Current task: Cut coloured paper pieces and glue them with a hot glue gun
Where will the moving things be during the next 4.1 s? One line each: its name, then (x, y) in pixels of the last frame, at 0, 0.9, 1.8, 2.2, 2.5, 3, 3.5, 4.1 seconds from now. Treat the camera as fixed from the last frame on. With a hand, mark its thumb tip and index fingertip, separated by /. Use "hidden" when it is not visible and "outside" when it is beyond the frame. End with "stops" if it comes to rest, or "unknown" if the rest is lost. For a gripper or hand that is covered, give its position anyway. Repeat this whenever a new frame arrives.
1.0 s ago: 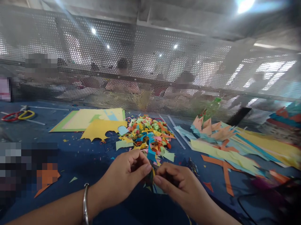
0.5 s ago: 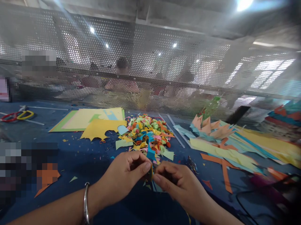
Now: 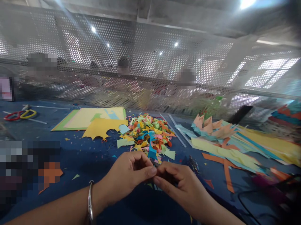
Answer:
small yellow folded paper piece: (155, 170) (154, 173) (154, 174) (154, 172) (155, 172) (155, 176) (152, 181) (154, 177)
left hand: (159, 171)/(154, 172) (156, 166)/(150, 169) (156, 169)/(150, 169) (155, 166)/(149, 170) (155, 166)/(149, 171) (157, 171)/(151, 175) (158, 173)/(154, 177) (156, 189)/(155, 175)

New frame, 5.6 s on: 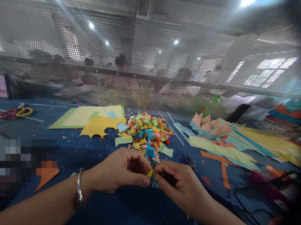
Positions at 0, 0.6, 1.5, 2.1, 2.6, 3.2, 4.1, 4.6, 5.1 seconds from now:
small yellow folded paper piece: (151, 174) (150, 174) (150, 176) (150, 175) (150, 175) (151, 175) (148, 174) (146, 170) (144, 174)
left hand: (152, 186)/(152, 175) (152, 187)/(151, 171) (148, 187)/(148, 172) (151, 185)/(148, 171) (150, 184)/(148, 171) (150, 181)/(146, 171) (145, 173)/(147, 177) (141, 168)/(146, 173) (140, 170)/(145, 171)
right hand: (156, 174)/(158, 184) (156, 174)/(157, 184) (156, 177)/(157, 185) (156, 179)/(157, 187) (156, 178)/(158, 186) (156, 178)/(158, 186) (156, 177)/(154, 180) (153, 173)/(156, 182) (151, 175)/(152, 183)

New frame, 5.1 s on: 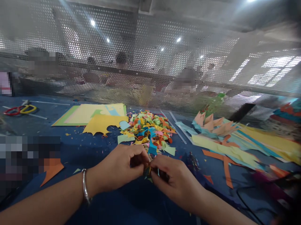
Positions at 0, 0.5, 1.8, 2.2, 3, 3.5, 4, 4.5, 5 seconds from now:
small yellow folded paper piece: (148, 171) (148, 175) (154, 164) stops
left hand: (144, 168)/(148, 168) (147, 172)/(146, 168) (148, 161)/(150, 164) (148, 163)/(151, 165) (147, 166)/(151, 169) (147, 166)/(154, 164) (155, 165)/(151, 160) (144, 163)/(151, 166) (144, 163)/(151, 167)
right hand: (154, 172)/(155, 180) (154, 177)/(152, 183) (161, 169)/(158, 169) (161, 168)/(157, 168) (161, 169)/(155, 168) (160, 170)/(155, 168) (160, 169)/(154, 169) (159, 168)/(155, 167) (160, 168)/(155, 167)

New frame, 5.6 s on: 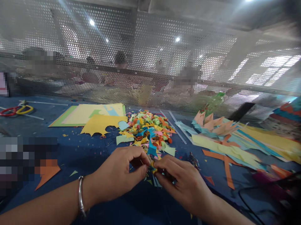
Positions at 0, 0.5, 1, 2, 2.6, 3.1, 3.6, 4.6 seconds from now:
small yellow folded paper piece: (153, 166) (150, 168) (151, 168) (151, 168) (151, 169) (150, 166) (150, 167) (147, 157)
dark blue hot glue gun: (198, 170) (198, 170) (198, 170) (198, 170) (198, 170) (198, 170) (198, 170) (202, 181)
left hand: (146, 168)/(150, 171) (144, 172)/(147, 174) (143, 175)/(150, 178) (146, 170)/(146, 174) (147, 170)/(146, 175) (145, 172)/(142, 175) (144, 175)/(143, 177) (141, 154)/(144, 157)
right hand: (158, 172)/(153, 172) (158, 173)/(157, 178) (157, 172)/(154, 177) (156, 170)/(152, 170) (157, 170)/(153, 173) (155, 171)/(152, 174) (155, 173)/(152, 178) (213, 194)/(208, 180)

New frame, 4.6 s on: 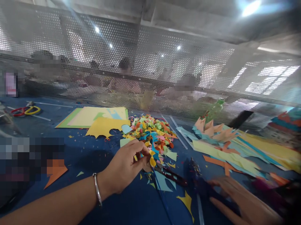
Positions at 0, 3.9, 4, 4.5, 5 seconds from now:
small yellow folded paper piece: (152, 160) (150, 157) (148, 153) stops
dark blue hot glue gun: (203, 186) (218, 177) (210, 168) (198, 177) (187, 155)
left hand: (146, 157)/(149, 159) (145, 160)/(144, 158) (144, 157)/(142, 154) (144, 150)/(142, 148) (142, 155)/(144, 154)
right hand: (214, 200)/(210, 186) (209, 182)/(211, 164) (207, 172)/(205, 156) (206, 183)/(195, 167) (167, 174)/(161, 176)

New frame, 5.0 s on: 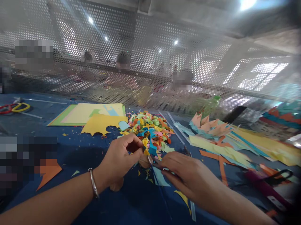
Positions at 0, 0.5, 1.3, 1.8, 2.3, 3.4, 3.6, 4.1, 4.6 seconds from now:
small yellow folded paper piece: (146, 149) (144, 147) (145, 147) (145, 147) (150, 151) (152, 153) (153, 156) (153, 154) (153, 153)
left hand: (140, 152)/(141, 151) (140, 150)/(140, 148) (141, 149)/(141, 147) (140, 150)/(141, 148) (153, 151)/(146, 153) (153, 154)/(147, 153) (149, 158)/(147, 156) (149, 160)/(147, 162) (148, 160)/(147, 162)
right hand: (165, 170)/(159, 171) (156, 171)/(150, 174) (155, 173)/(152, 176) (158, 163)/(158, 167) (159, 155)/(158, 158) (162, 158)/(159, 160) (164, 154)/(163, 156) (162, 155)/(161, 157) (161, 156)/(160, 159)

